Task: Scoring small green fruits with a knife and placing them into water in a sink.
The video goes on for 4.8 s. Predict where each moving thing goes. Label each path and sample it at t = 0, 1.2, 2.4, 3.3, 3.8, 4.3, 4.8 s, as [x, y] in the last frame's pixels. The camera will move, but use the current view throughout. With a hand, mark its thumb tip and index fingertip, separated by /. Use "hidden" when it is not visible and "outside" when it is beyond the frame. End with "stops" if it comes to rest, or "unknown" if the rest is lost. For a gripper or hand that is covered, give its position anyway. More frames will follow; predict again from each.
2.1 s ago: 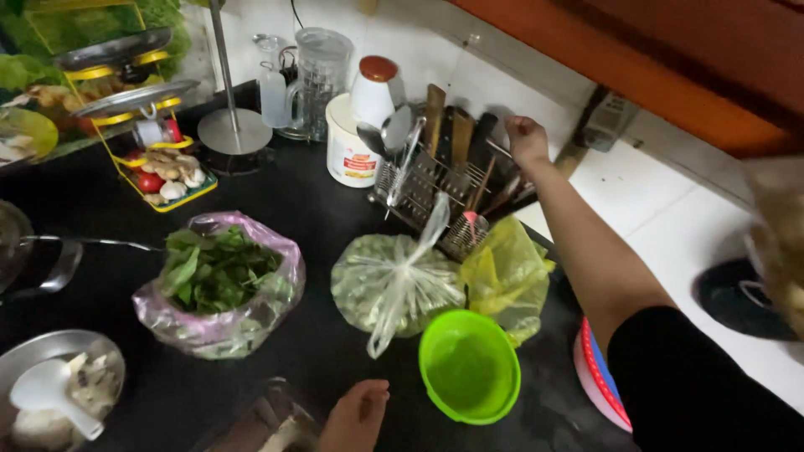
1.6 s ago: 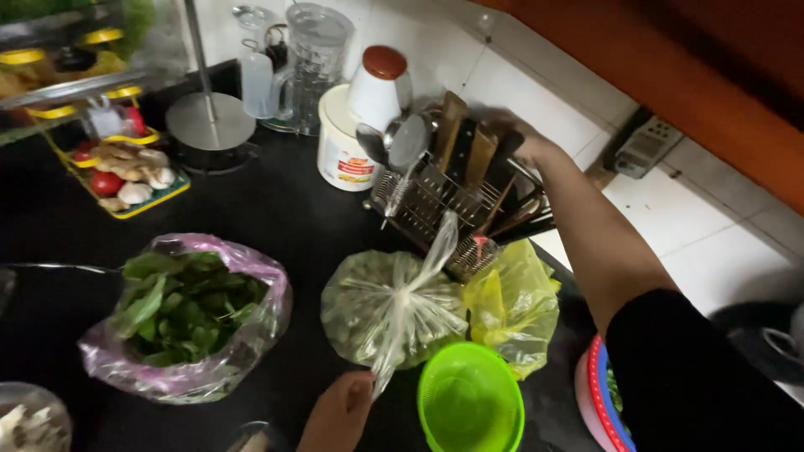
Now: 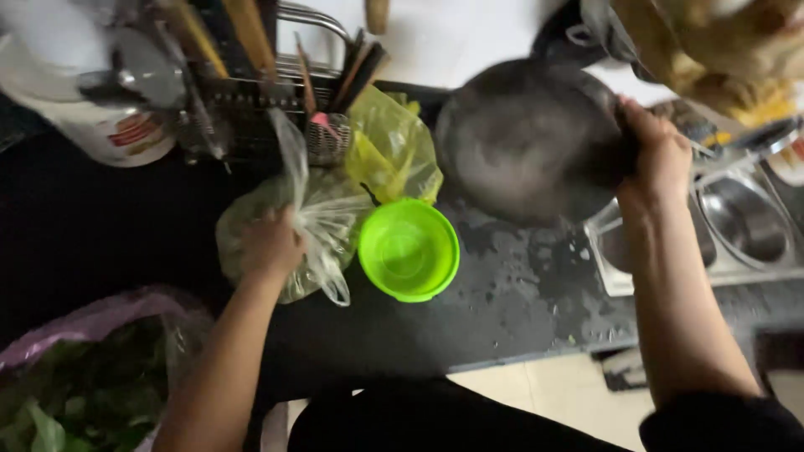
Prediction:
round dark cutting board: [534, 142] [562, 279] [602, 301] stops
clear plastic bag of green fruits: [295, 232] [545, 302] [492, 266] [562, 289] [482, 281] [492, 281] [495, 273]
left hand: [301, 237]/[291, 212] [480, 326]/[482, 316] [406, 275]/[412, 269] [463, 327]/[479, 316] [400, 372]/[411, 386] [447, 298]/[429, 264] [351, 195]/[345, 182]
right hand: [638, 106]/[630, 101] [617, 308]/[599, 320] [582, 232]/[582, 230] [617, 229]/[625, 227] [604, 236]/[594, 239] [523, 259]/[518, 218] [553, 256]/[547, 246]

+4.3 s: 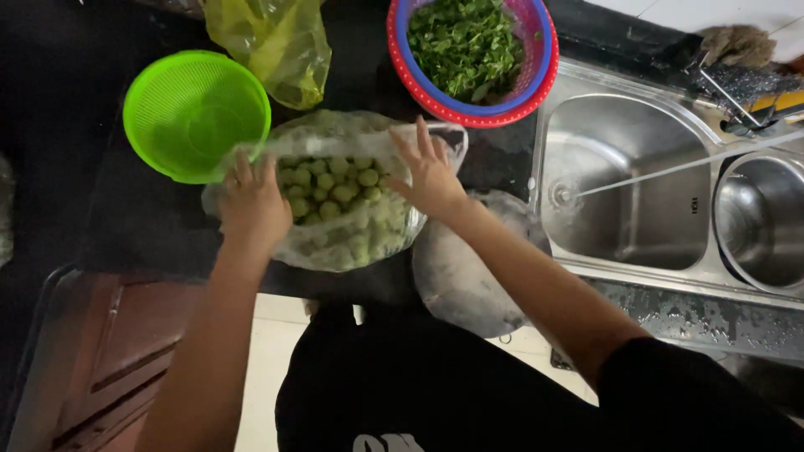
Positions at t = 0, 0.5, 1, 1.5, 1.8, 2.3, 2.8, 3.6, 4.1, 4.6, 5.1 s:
clear plastic bag of green fruits: [337, 195] [317, 160] stops
wooden-handled knife: hidden outside outside outside outside outside [305, 150] [536, 266] [605, 246] [604, 247] [588, 236]
small green fruit: hidden hidden hidden hidden hidden hidden hidden hidden [532, 212] [551, 211] [558, 207]
left hand: [281, 201]/[269, 158] [125, 23]/[122, 5] outside outside outside outside [313, 254]/[310, 252] [303, 147]/[295, 130] [520, 212]/[531, 188] [545, 217]/[547, 203] [556, 215]/[551, 210]
right hand: [390, 183]/[391, 131] [408, 180]/[399, 164] [394, 177]/[392, 165] [388, 174]/[383, 163] [376, 179]/[369, 169] [356, 186]/[351, 179] [381, 85]/[293, 68] [595, 227]/[539, 198] [621, 240]/[580, 241] [596, 261]/[595, 219] [564, 259]/[583, 208]

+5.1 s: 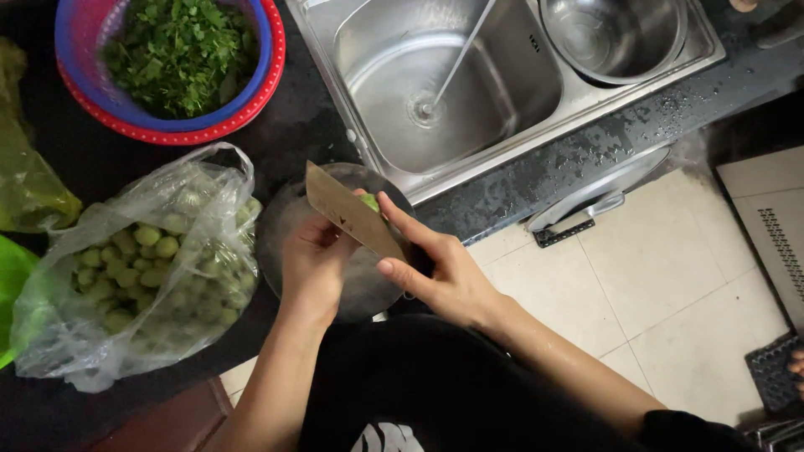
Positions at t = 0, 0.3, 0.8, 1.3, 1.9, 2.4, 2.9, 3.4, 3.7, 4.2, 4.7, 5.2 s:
wooden-handled knife: [383, 241] [385, 239] [395, 220] [448, 222] [533, 281] [488, 262] [425, 246] [396, 233] [408, 217] [422, 221] [428, 218] [441, 204]
small green fruit: [368, 203] [372, 200] [391, 201] [409, 202] [387, 205] [412, 207] [399, 206] [388, 199] [404, 186] [416, 195] [410, 187] [407, 172]
left hand: [369, 215]/[365, 209] [372, 216]/[371, 215] [385, 214]/[376, 198] [418, 219]/[398, 188] [382, 218]/[385, 191] [400, 204]/[409, 203] [392, 211]/[397, 200] [389, 212]/[394, 199] [401, 201]/[398, 176] [419, 216]/[411, 176] [396, 194]/[405, 171] [404, 189]/[389, 168]
right hand: [380, 272]/[380, 200] [381, 268]/[382, 204] [396, 231]/[393, 196] [451, 138]/[430, 215] [514, 223]/[507, 239] [486, 233]/[468, 241] [430, 256]/[416, 193] [408, 259]/[396, 182] [431, 232]/[407, 169] [444, 235]/[414, 180] [453, 248]/[425, 156] [458, 199]/[424, 153]

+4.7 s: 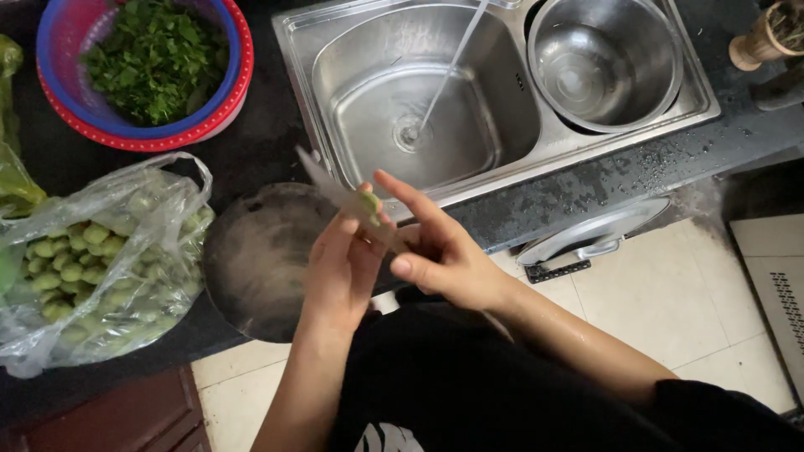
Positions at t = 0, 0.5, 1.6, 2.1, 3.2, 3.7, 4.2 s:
wooden-handled knife: [383, 236] [400, 223] [391, 231] [381, 235] [388, 232] [408, 221] [532, 195]
small green fruit: [369, 205] [368, 190] [370, 202] [370, 204] [378, 207] [378, 192] [383, 138]
left hand: [354, 211]/[367, 189] [362, 206]/[352, 184] [368, 215]/[366, 198] [343, 221]/[366, 209] [370, 213]/[381, 206] [382, 202]/[371, 191] [373, 127]/[383, 145]
right hand: [393, 268]/[378, 176] [408, 221]/[382, 173] [407, 251]/[383, 191] [396, 270]/[380, 184] [396, 248]/[377, 186] [405, 216]/[383, 182] [540, 129]/[484, 156]

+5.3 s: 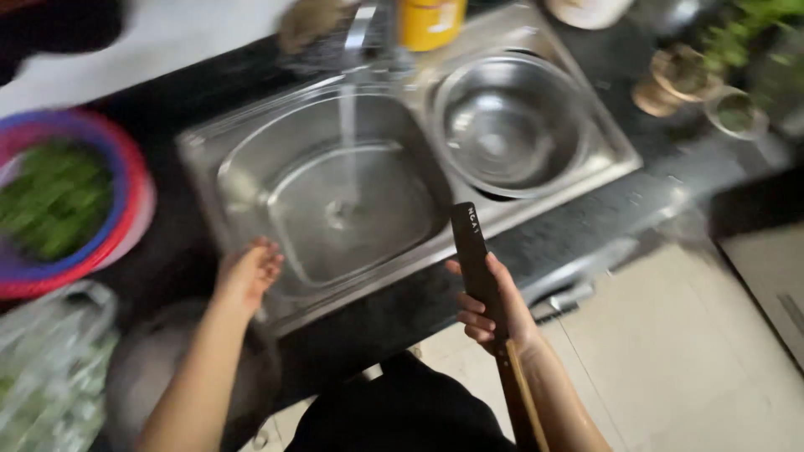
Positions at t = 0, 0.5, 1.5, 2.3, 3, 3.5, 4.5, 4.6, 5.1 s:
wooden-handled knife: [490, 314] [364, 378] outside outside outside outside outside outside outside
small green fruit: hidden hidden outside [170, 437] [181, 427] outside [145, 423] [152, 416] [159, 425]
left hand: [267, 249]/[263, 243] outside outside outside/[150, 446] outside/[143, 437] outside outside/[124, 427] [121, 451]/[142, 416] outside/[145, 426]
right hand: [496, 253]/[449, 262] [335, 301]/[334, 367] [187, 438]/[182, 445] outside outside/[136, 448] outside outside/[135, 439] outside/[133, 441] outside/[125, 438]

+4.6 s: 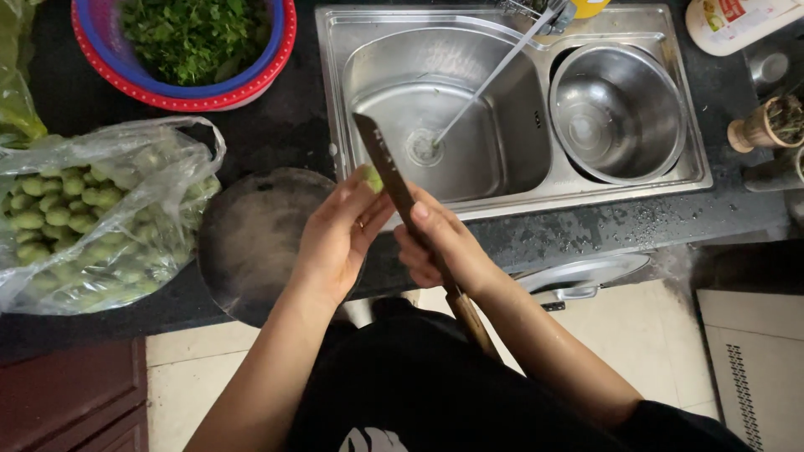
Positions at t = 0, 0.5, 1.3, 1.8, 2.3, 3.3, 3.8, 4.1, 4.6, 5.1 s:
wooden-handled knife: [421, 230] [401, 227] [402, 221] [421, 215] [491, 233] [432, 235] [391, 237] [390, 237] [400, 234] [393, 237]
small green fruit: [369, 178] [376, 187] [385, 188] [391, 171] [405, 149] [428, 113] stops
small green fruit: hidden hidden hidden hidden hidden [256, 194] [374, 197] [376, 199] [383, 201] [371, 198]
left hand: [369, 185]/[374, 170] [363, 191]/[374, 179] [380, 200]/[390, 184] [386, 178]/[381, 161] [302, 136]/[302, 125] [236, 186]/[254, 175] [357, 203]/[366, 196] [366, 206]/[370, 195] [374, 213]/[381, 195] [377, 218]/[377, 197]
right hand: [420, 203]/[384, 179] [404, 229]/[387, 172] [407, 231]/[392, 179] [422, 198]/[405, 164] [498, 189]/[457, 191] [430, 202]/[416, 172] [391, 246]/[387, 188] [393, 250]/[388, 189] [405, 243]/[390, 187] [404, 249]/[383, 183]

